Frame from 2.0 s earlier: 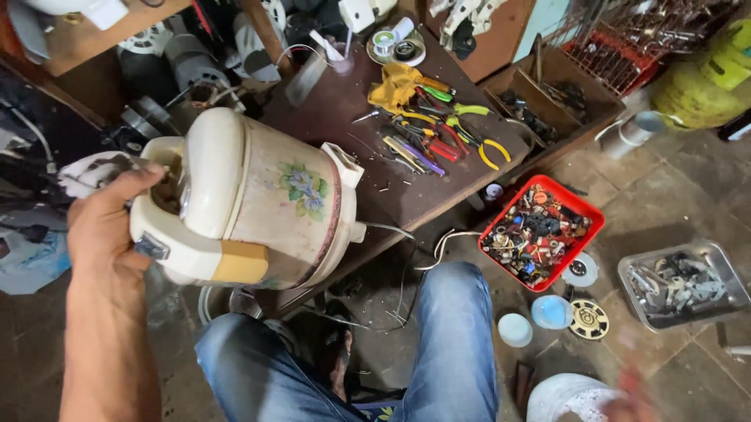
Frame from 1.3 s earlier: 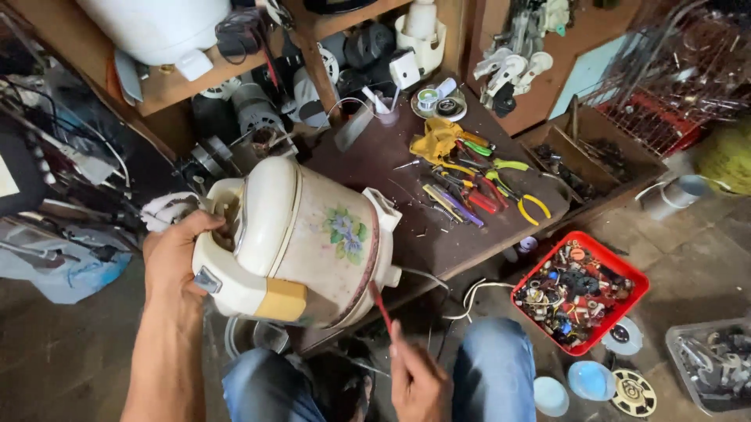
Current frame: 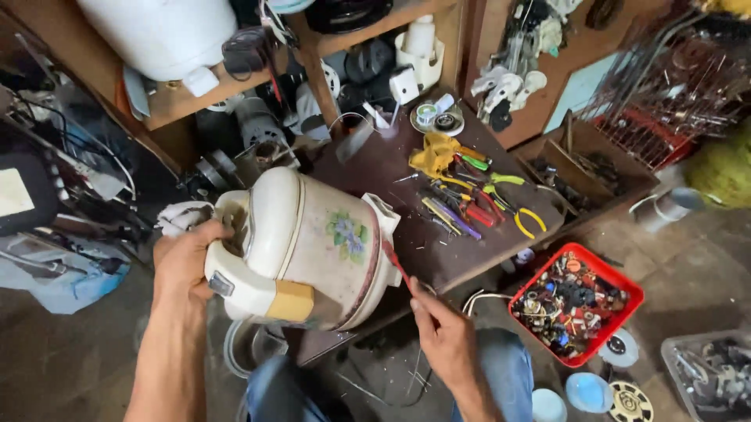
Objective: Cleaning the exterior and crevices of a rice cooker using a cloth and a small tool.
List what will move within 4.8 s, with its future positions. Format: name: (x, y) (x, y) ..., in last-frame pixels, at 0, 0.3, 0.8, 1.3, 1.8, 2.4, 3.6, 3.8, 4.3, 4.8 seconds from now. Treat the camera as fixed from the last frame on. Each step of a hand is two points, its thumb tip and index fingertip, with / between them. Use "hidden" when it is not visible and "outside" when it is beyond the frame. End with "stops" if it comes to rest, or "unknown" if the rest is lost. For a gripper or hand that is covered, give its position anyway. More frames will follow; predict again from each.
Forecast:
cream floral rice cooker: (305, 250) (305, 254) (300, 251) (301, 250) (301, 247) (301, 260) (303, 274) (302, 279) (318, 265) (333, 253)
grey cleaning cloth: (184, 217) (184, 221) (180, 223) (182, 221) (184, 216) (187, 222) (183, 255) (179, 262) (209, 244) (266, 218)
red toothbrush: (400, 267) (395, 274) (402, 267) (400, 295) (395, 306) (404, 298) (419, 299) (419, 298) (413, 316) (395, 305)
left hand: (218, 231)/(219, 232) (215, 232)/(219, 234) (210, 240)/(212, 235) (212, 231)/(214, 232) (216, 229)/(217, 230) (213, 251)/(214, 234) (213, 275)/(213, 236) (215, 282)/(217, 238) (246, 274)/(233, 213) (295, 241)/(278, 197)
right hand: (417, 303)/(414, 284) (410, 310)/(407, 287) (407, 313)/(408, 293) (400, 337)/(406, 312) (392, 337)/(399, 316) (405, 334)/(406, 311) (424, 323)/(428, 306) (420, 336)/(429, 315) (419, 353)/(418, 327) (397, 345)/(400, 316)

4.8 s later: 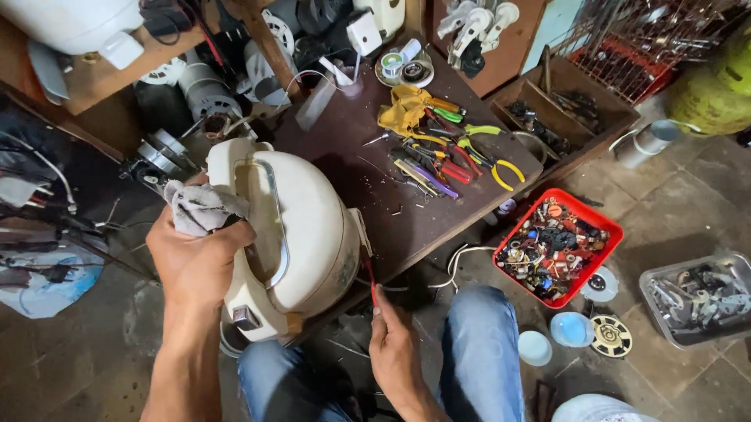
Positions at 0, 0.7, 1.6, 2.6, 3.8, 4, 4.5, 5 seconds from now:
red toothbrush: (372, 279) (379, 250) hidden (371, 255) (377, 261) (372, 252) (377, 251) (379, 261)
right hand: (378, 320)/(378, 290) (391, 273)/(388, 268) (385, 256)/(380, 253) (377, 292)/(375, 269) (383, 284)/(381, 271) (381, 281)/(379, 265) (384, 267)/(377, 248) (386, 281)/(385, 273)

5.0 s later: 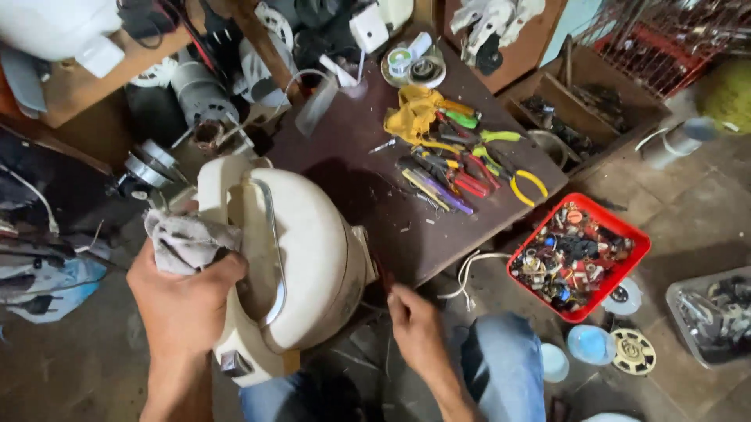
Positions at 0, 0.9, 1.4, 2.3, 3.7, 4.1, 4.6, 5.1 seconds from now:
red toothbrush: (386, 278) (384, 278) (382, 281) (387, 282) (386, 280) (381, 287) (381, 267) (389, 314)
right hand: (393, 301)/(393, 290) (391, 296)/(385, 284) (391, 305)/(387, 293) (392, 312)/(393, 297) (393, 306)/(394, 303) (389, 310)/(388, 300) (392, 297)/(394, 300) (395, 343)/(393, 319)

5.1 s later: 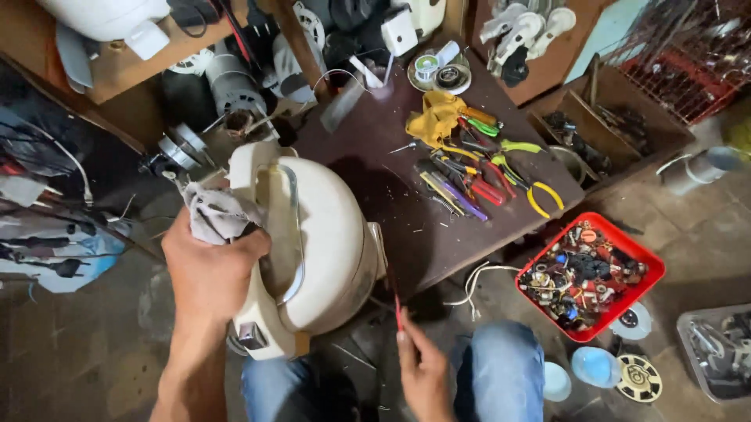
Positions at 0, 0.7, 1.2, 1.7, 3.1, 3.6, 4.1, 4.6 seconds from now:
cream floral rice cooker: (307, 249) (300, 252) (274, 273) (289, 262) (281, 239) (274, 241) (274, 241) (270, 234)
grey cleaning cloth: (221, 213) (214, 213) (228, 248) (134, 216) (135, 208) (132, 215) (132, 216) (127, 205)
red toothbrush: (397, 305) (385, 287) (391, 301) (404, 285) (380, 255) (387, 249) (392, 223) (384, 276)
left hand: (254, 238)/(231, 189) (255, 235)/(231, 207) (269, 276)/(229, 232) (177, 250)/(172, 218) (168, 235)/(169, 228) (164, 240)/(165, 237) (159, 242)/(162, 236) (152, 233)/(156, 229)
right hand: (400, 333)/(400, 310) (379, 326)/(383, 306) (392, 336)/(396, 310) (414, 335)/(413, 307) (399, 298)/(393, 282) (398, 280)/(397, 259) (399, 263)/(400, 241) (389, 292)/(382, 292)

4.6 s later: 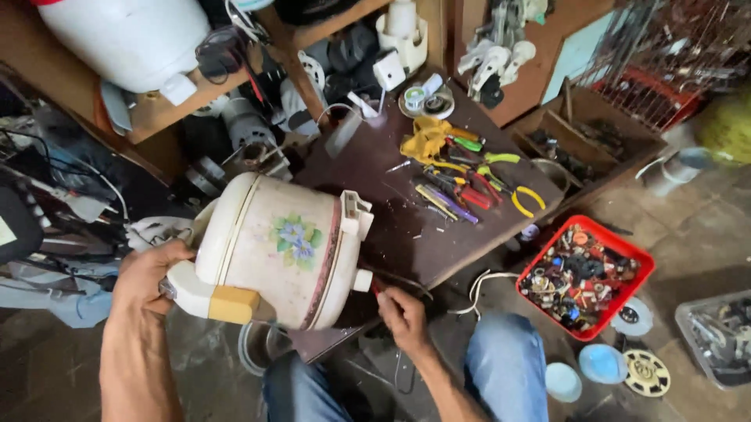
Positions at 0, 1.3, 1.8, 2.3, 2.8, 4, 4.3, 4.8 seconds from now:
cream floral rice cooker: (276, 254) (269, 270) (275, 278) (289, 275) (295, 285) (296, 298) (294, 296) (290, 291)
grey cleaning cloth: (156, 232) (160, 246) (162, 256) (179, 248) (173, 278) (172, 304) stops
red toothbrush: (378, 286) (395, 258) (412, 272) (422, 266) (435, 313) (432, 316) (434, 307) (433, 302)
left hand: (176, 256)/(178, 252) (173, 272)/(173, 261) (177, 285)/(182, 265) (194, 276)/(201, 249) (194, 302)/(194, 259) (196, 329)/(192, 276) (191, 331)/(189, 278) (189, 331)/(184, 279)
right hand: (383, 300)/(377, 301) (411, 284)/(399, 276) (435, 288)/(424, 282) (463, 272)/(457, 255) (448, 310)/(459, 348) (460, 318)/(487, 335) (464, 317)/(483, 322) (464, 314)/(473, 318)

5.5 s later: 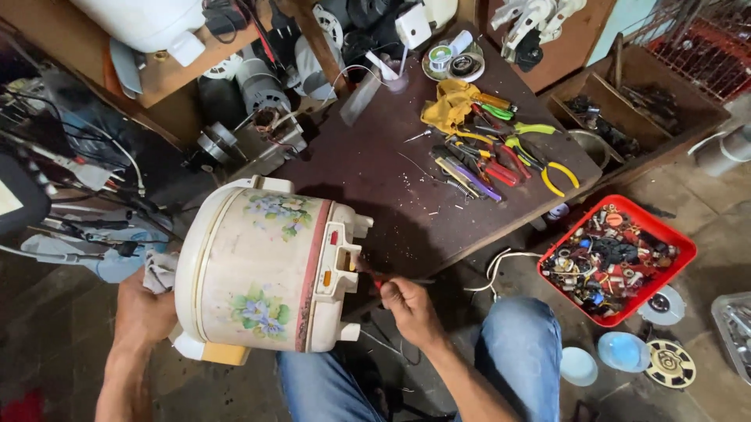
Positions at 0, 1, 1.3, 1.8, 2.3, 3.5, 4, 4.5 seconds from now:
cream floral rice cooker: (268, 270) (265, 269) (268, 267) (270, 272) (275, 277) (300, 230) (305, 240) (310, 230)
grey cleaning cloth: (160, 271) (157, 272) (161, 271) (160, 278) (156, 286) (184, 240) (195, 239) (198, 223)
red toothbrush: (372, 277) (396, 272) (381, 289) (372, 299) (403, 266) (410, 307) (423, 242) (415, 262)
left hand: (190, 286)/(179, 259) (187, 288)/(175, 273) (188, 289)/(177, 276) (186, 293)/(174, 280) (186, 298)/(173, 270) (210, 238)/(195, 218) (218, 235)/(203, 211) (227, 222)/(212, 199)
right hand: (385, 290)/(385, 305) (417, 284)/(414, 276) (394, 298)/(391, 291) (386, 305)/(389, 313) (412, 283)/(384, 298) (424, 317)/(407, 313) (433, 266)/(430, 254) (431, 280)/(429, 266)

